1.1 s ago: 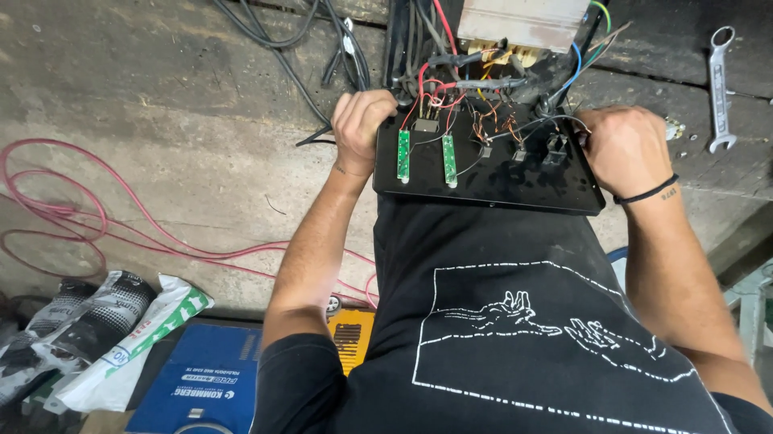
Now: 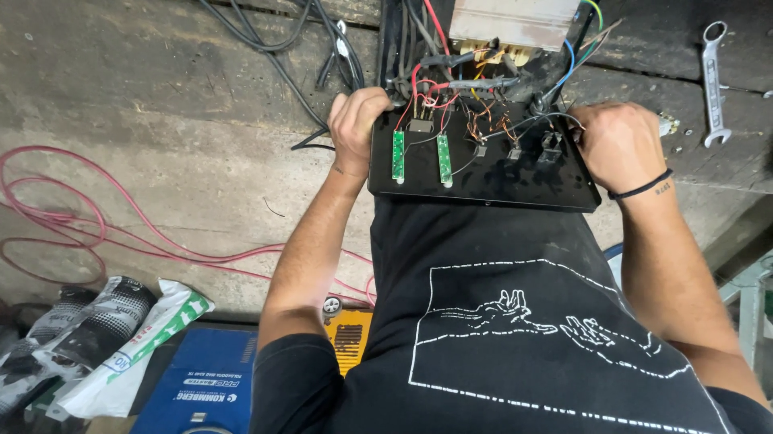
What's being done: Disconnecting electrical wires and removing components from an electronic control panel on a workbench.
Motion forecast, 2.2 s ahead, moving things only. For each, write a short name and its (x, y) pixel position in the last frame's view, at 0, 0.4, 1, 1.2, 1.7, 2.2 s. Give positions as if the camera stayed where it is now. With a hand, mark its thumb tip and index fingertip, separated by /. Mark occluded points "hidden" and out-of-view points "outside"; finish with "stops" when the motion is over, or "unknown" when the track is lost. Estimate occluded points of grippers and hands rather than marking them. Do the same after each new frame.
right hand: (592, 131)/(590, 142) (588, 131)/(585, 139) (570, 129)/(576, 111) (604, 108)/(599, 106) (568, 145)/(565, 134) (559, 135)/(563, 120)

